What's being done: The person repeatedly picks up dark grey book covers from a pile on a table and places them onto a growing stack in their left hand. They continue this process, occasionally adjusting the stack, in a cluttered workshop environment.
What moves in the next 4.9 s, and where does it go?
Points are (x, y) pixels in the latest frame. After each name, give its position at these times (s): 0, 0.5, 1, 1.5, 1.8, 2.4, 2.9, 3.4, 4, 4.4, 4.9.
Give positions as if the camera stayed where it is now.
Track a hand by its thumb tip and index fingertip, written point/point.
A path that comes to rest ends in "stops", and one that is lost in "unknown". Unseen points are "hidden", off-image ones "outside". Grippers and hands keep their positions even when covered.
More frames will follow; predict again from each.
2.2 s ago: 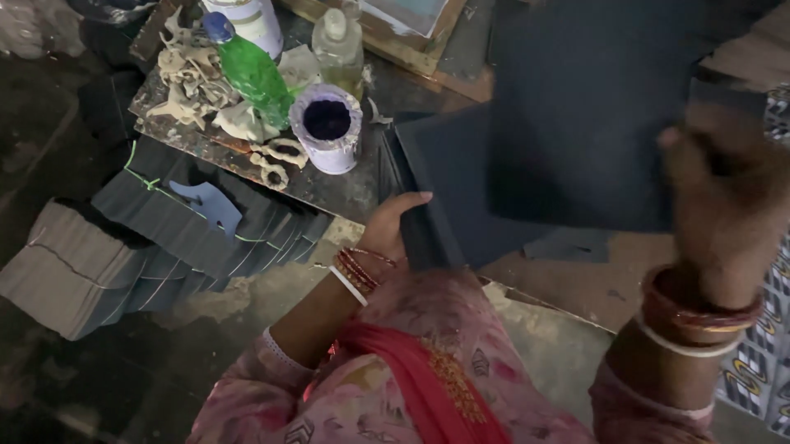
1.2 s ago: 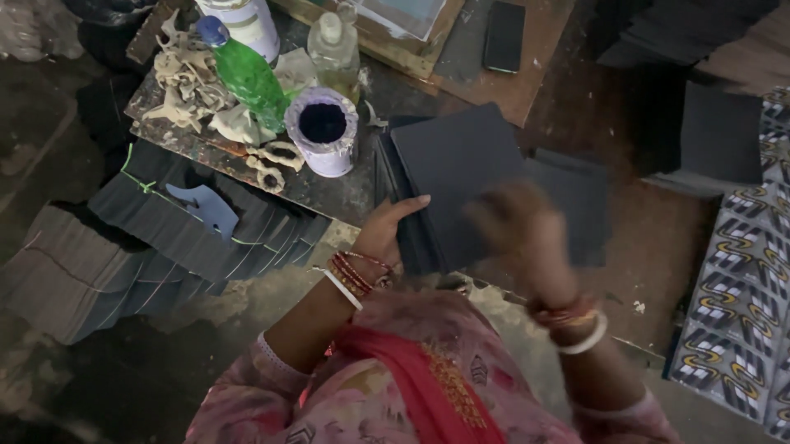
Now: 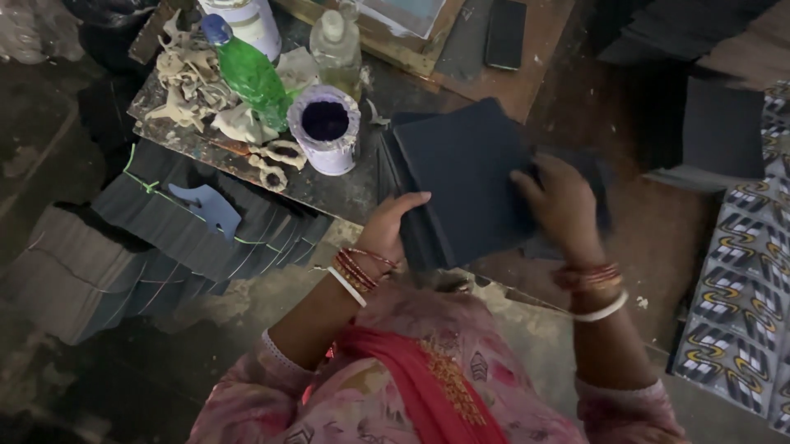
dark grey cover sheet: (469, 179) (596, 160) (564, 199) (564, 199) hidden hidden hidden hidden hidden hidden hidden
dark grey cover sheet: hidden (469, 180) (467, 177) (682, 134) (584, 198) hidden hidden hidden hidden hidden hidden
dark grey cover sheet: hidden hidden hidden hidden hidden (457, 178) (455, 180) (651, 148) (575, 211) hidden hidden
dark grey cover sheet: hidden hidden hidden hidden hidden hidden hidden (468, 185) (658, 138) (579, 206) (579, 206)
dark grey cover sheet: hidden hidden hidden hidden hidden hidden hidden hidden (470, 180) (469, 175) (663, 136)
left hand: (426, 213)/(433, 197) (424, 192)/(436, 184) (418, 191)/(436, 191) (429, 199)/(436, 183) (431, 197)/(438, 180) (415, 179)/(435, 174) (405, 176)/(433, 173) (427, 201)/(433, 185) (426, 200)/(432, 184) (425, 192)/(432, 183) (430, 201)/(433, 189)
right hand: (532, 173)/(543, 166) (575, 189)/(581, 179) (441, 217)/(455, 196) (695, 171)/(706, 169) (536, 176)/(539, 170) (459, 205)/(470, 187) (428, 221)/(443, 192) (639, 181)/(643, 177) (679, 194)/(677, 183) (449, 217)/(464, 188) (734, 171)/(738, 152)

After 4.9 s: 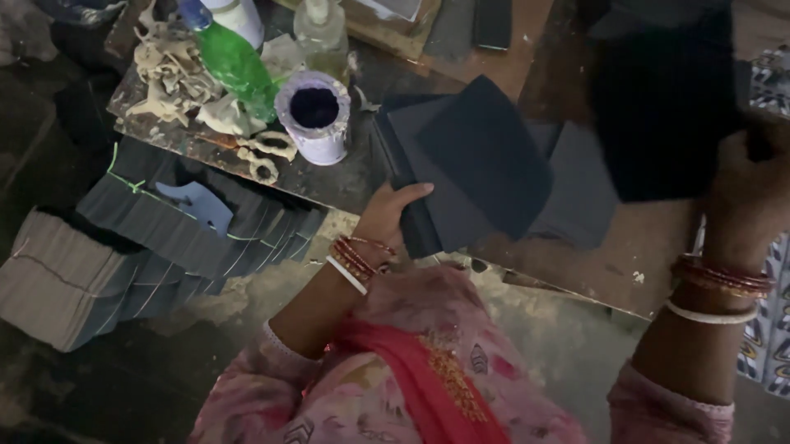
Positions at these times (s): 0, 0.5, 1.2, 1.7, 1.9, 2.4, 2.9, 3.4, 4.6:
dark grey cover sheet: (664, 111) (583, 198) hidden hidden hidden hidden hidden hidden hidden
dark grey cover sheet: hidden hidden hidden hidden (464, 173) (458, 169) (577, 146) (601, 196) hidden
left hand: (427, 185)/(430, 172) (425, 183)/(429, 171) (422, 185)/(428, 173) (427, 189)/(432, 179) (421, 178)/(431, 166) (417, 175)/(426, 166) (416, 172)/(435, 173) (416, 210)/(433, 185) (417, 196)/(424, 183)
right hand: (737, 145)/(741, 125) (563, 156)/(571, 152) (513, 168)/(525, 141) (539, 175)/(558, 171) (515, 174)/(530, 175) (508, 176)/(528, 163) (645, 160)/(664, 153) (500, 171)/(531, 144) (516, 182)/(514, 170)

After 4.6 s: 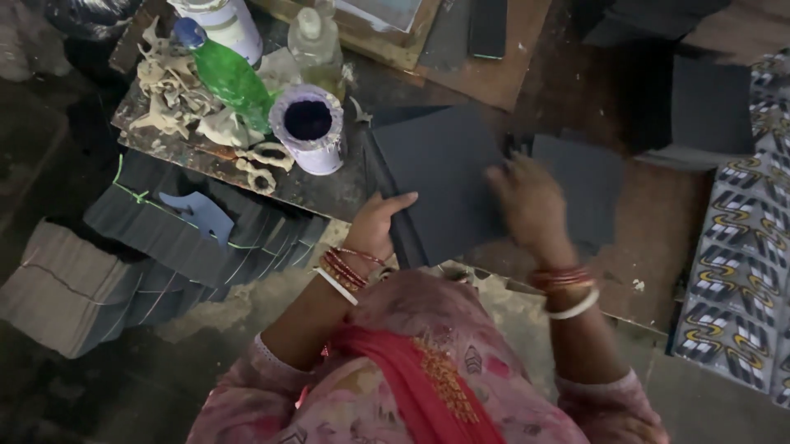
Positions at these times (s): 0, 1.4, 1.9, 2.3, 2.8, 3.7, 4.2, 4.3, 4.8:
dark grey cover sheet: hidden (483, 165) (592, 156) (455, 187) (570, 146) hidden hidden hidden hidden
left hand: (407, 199)/(414, 186) (405, 189)/(412, 175) (398, 178)/(417, 178) (391, 183)/(412, 178) (404, 208)/(412, 190) (400, 184)/(409, 170) (404, 193)/(413, 185) (405, 205)/(417, 185) (400, 181)/(412, 170)
right hand: (503, 181)/(501, 169) (562, 166)/(566, 150) (676, 161)/(676, 150) (522, 182)/(530, 167) (637, 168)/(638, 146) (478, 178)/(490, 153) (527, 183)/(536, 171) (505, 176)/(522, 167) (527, 186)/(514, 167)

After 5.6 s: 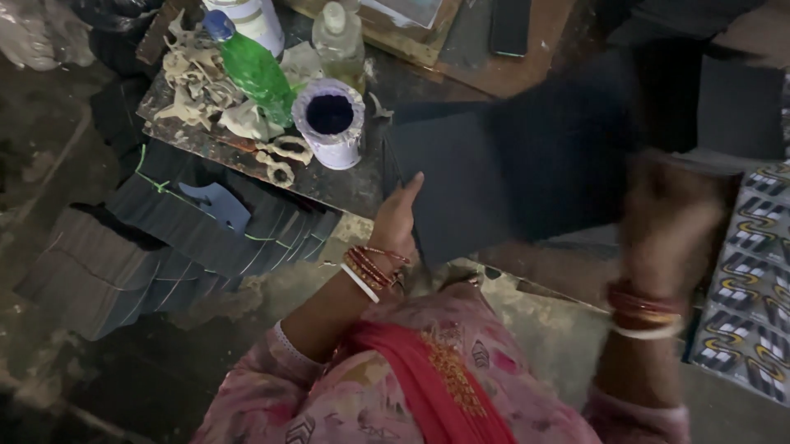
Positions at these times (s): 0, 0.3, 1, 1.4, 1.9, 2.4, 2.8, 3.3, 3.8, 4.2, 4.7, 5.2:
stack of dark grey covers: (454, 187) (463, 185) (465, 190) (460, 187) (604, 194) hidden hidden hidden hidden hidden hidden hidden
thick bundle of dark grey covers: hidden hidden hidden hidden hidden (588, 213) (605, 210) (669, 158) (621, 191) (612, 195) (609, 188) (589, 198)
left hand: (412, 181)/(429, 181) (422, 178)/(435, 175) (427, 201)/(435, 185) (421, 181)/(432, 177) (527, 208)/(520, 181) (544, 202)/(505, 191) (565, 207)/(534, 187) (596, 191)/(573, 166) (582, 211)/(528, 150) (575, 224)/(550, 157) (575, 212)/(557, 175) (533, 218)/(538, 217)
right hand: (648, 181)/(638, 180) (555, 194)/(572, 176) (532, 202)/(546, 191) (575, 208)/(589, 199) (660, 222)/(681, 191) (614, 224)/(627, 243) (626, 233)/(637, 225) (666, 195)/(703, 164) (646, 210)/(694, 155) (626, 228)/(687, 169) (601, 229)/(628, 188) (647, 216)/(634, 194)

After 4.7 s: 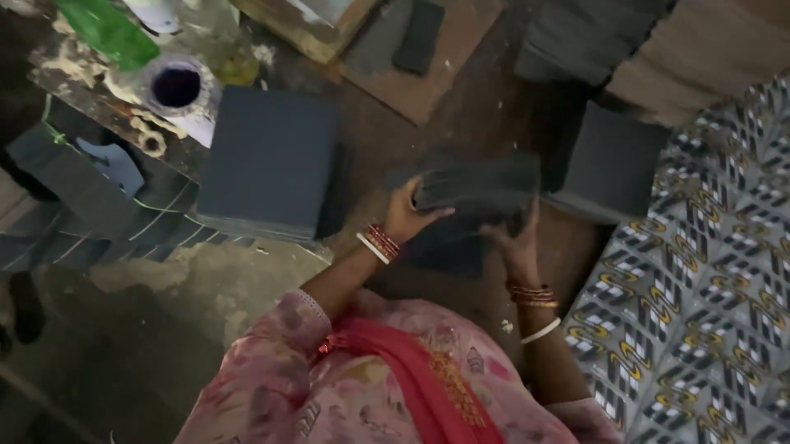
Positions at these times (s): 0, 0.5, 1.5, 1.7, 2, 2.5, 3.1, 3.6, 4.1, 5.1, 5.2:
thick bundle of dark grey covers: (476, 195) (460, 203) (453, 211) (461, 226) (505, 215) (655, 161) (624, 162) stops
thin bundle of dark grey covers: (442, 253) (442, 253) (442, 253) (442, 253) (442, 253) (442, 253) (442, 253) (466, 213) (494, 229) (511, 202) (498, 216)
left hand: (452, 216)/(440, 179) (420, 219)/(429, 219) (421, 218)/(404, 174) (422, 221)/(418, 188) (465, 219)/(465, 162) (540, 170)/(543, 133) (387, 214)/(386, 205) (435, 203)/(417, 177) (451, 222)/(441, 171) (468, 198)/(457, 158) (467, 212)/(468, 179)
right hand: (477, 236)/(504, 199) (510, 226)/(506, 205) (486, 210)/(489, 191) (489, 226)/(498, 197) (512, 255)/(518, 244) (643, 200)/(630, 191) (608, 211)/(596, 199) (475, 218)/(492, 227) (519, 236)/(535, 209) (572, 195)/(549, 193) (553, 214)/(511, 211)

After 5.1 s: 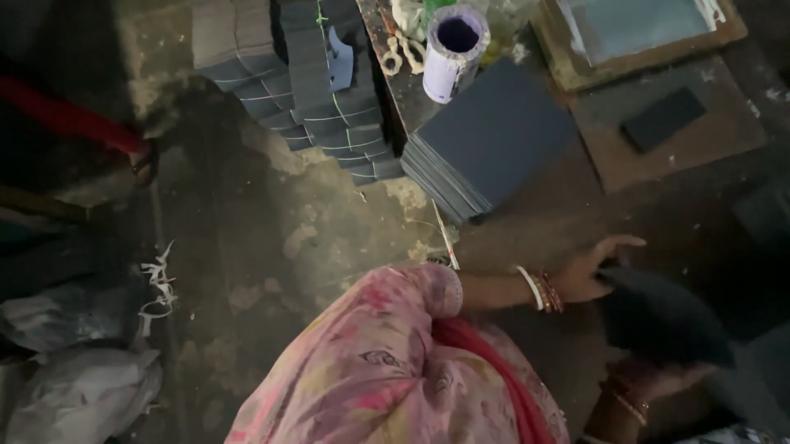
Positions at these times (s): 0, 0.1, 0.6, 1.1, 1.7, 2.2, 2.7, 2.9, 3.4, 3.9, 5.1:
thin bundle of dark grey covers: (667, 318) (645, 320) (650, 302) (602, 304) outside (786, 368) outside stops
stack of dark grey covers: (494, 136) (494, 136) (494, 136) (494, 136) (494, 136) (494, 136) (521, 160) (514, 160) (510, 177) (517, 147) (509, 142)
left hand: (618, 286)/(637, 246) (601, 297)/(627, 271) (596, 291)/(583, 240) (570, 274)/(588, 248) (765, 317)/outside (488, 190)/(493, 169) (489, 120)/(481, 126) (504, 92)/(497, 107) (487, 154)/(501, 154) (486, 119)/(499, 133) (489, 119)/(504, 124)
right hand: (719, 364)/(699, 342) (693, 363)/(652, 327) (646, 343)/(662, 333) (645, 345)/(644, 341) (740, 403)/(760, 405) (726, 382)/(753, 395) (597, 269)/(595, 260) (538, 197)/(556, 200) (547, 208)/(542, 219) (613, 298)/(613, 312) (651, 267)/(663, 259)

